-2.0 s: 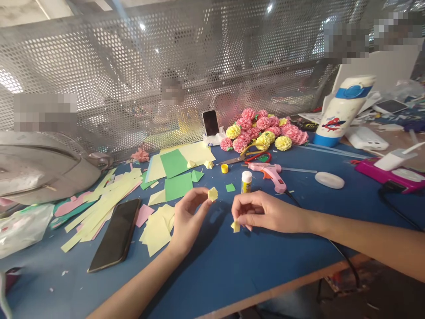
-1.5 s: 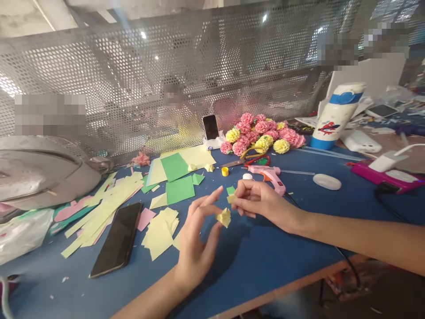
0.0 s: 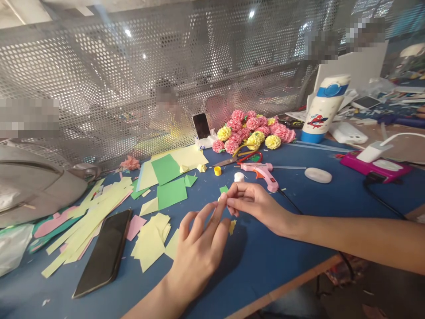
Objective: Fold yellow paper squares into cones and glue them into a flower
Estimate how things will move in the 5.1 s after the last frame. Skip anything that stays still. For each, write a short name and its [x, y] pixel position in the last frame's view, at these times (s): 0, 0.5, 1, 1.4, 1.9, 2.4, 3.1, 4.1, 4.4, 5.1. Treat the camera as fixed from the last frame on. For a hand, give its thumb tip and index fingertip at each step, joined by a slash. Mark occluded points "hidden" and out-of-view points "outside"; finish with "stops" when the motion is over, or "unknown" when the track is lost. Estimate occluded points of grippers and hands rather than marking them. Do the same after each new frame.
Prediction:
stack of glued yellow paper cones: [232, 227] [224, 227] [198, 196] [199, 197] [201, 199] [199, 201] [198, 204] [198, 201] [197, 201] [199, 197]
small folded yellow paper cone: [223, 198] [224, 200] [218, 228] [222, 232] stops
yellow and white glue stick: [239, 178] [239, 178] [239, 178] [239, 178] [237, 189] [203, 194] [194, 199] [198, 204] [198, 203] [225, 152]
left hand: [221, 227]/[229, 227] [214, 228]/[220, 227] [197, 200]/[195, 201] [199, 201]/[197, 201] [201, 203]/[201, 204] [201, 204]/[201, 204] [202, 204]/[202, 204] [202, 204]/[201, 206] [202, 204]/[201, 206] [201, 202]/[195, 203]
right hand: [225, 202]/[229, 205] [225, 202]/[230, 204] [219, 227]/[218, 218] [230, 217]/[229, 216] [236, 196]/[233, 190] [204, 198]/[206, 191] [191, 207]/[197, 198] [196, 210]/[201, 201] [198, 210]/[200, 201] [234, 154]/[229, 155]

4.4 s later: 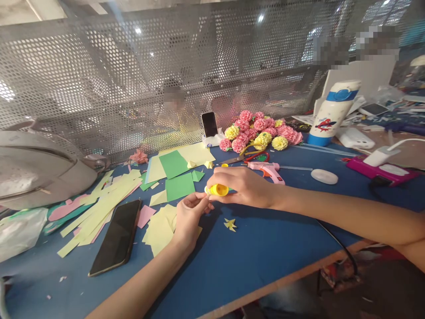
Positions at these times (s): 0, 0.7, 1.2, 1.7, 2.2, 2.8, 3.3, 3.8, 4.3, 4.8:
stack of glued yellow paper cones: [208, 193] [210, 189] [208, 190] [206, 192] [205, 191] [206, 191] [207, 195] [212, 204] stops
small folded yellow paper cone: [230, 224] [230, 224] [230, 224] [230, 224] [230, 225] [232, 212] [232, 203] stops
yellow and white glue stick: [216, 190] [242, 146] [237, 178] stops
left hand: [213, 196]/[211, 199] [212, 194]/[206, 195] [214, 194]/[205, 191] [215, 196]/[211, 193] [214, 196]/[210, 195] [214, 196]/[211, 195] [216, 197]/[211, 193] [218, 206]/[218, 201] [215, 205]/[218, 200] [214, 208]/[219, 202]
right hand: [212, 199]/[213, 192] [248, 149]/[242, 151] [234, 187]/[228, 182] [240, 186]/[237, 176] [238, 224]/[232, 221] [234, 213]/[240, 208] [237, 203]/[235, 201] [236, 202]/[237, 195] stops

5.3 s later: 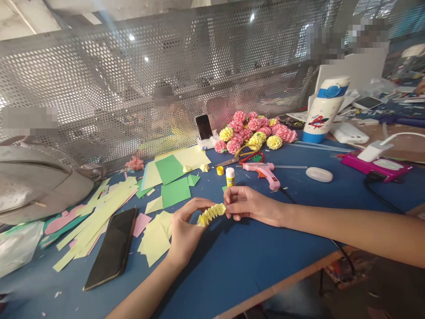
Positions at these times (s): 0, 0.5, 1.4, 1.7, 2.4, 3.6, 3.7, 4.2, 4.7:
stack of glued yellow paper cones: [211, 214] [214, 205] [219, 210] [219, 210] [221, 212] [225, 222] [225, 220] [225, 223] [222, 204]
left hand: [210, 214]/[216, 209] [215, 211]/[217, 217] [219, 217]/[218, 228] [221, 221]/[223, 228] [223, 218]/[226, 230] [226, 222]/[225, 237] [225, 221]/[225, 237] [227, 223]/[226, 237] [221, 210]/[222, 207]
right hand: [226, 211]/[230, 205] [224, 211]/[225, 208] [222, 219]/[227, 211] [222, 218]/[225, 212] [223, 219]/[227, 217] [225, 225]/[230, 222] [224, 225]/[226, 221] [224, 226]/[229, 222] [224, 211]/[220, 205]

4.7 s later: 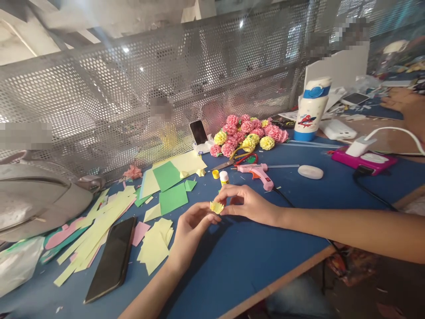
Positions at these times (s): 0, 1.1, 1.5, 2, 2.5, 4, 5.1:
left hand: [215, 213]/[217, 210] [204, 207]/[204, 203] [201, 209]/[205, 210] [204, 211]/[208, 212] [204, 211]/[208, 212] [204, 215]/[213, 214] [205, 217]/[213, 215]
right hand: [218, 214]/[214, 209] [217, 216]/[217, 212] [221, 202]/[217, 200] [220, 204]/[217, 204] stops

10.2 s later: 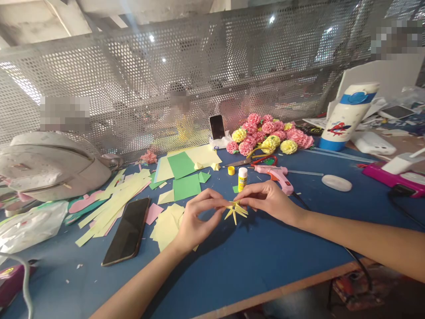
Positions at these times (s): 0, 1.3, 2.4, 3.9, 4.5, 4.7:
left hand: [226, 207]/[234, 208] [223, 208]/[234, 209] [224, 207]/[229, 208] [226, 208]/[232, 208] [225, 206]/[231, 207] [223, 204]/[226, 205]

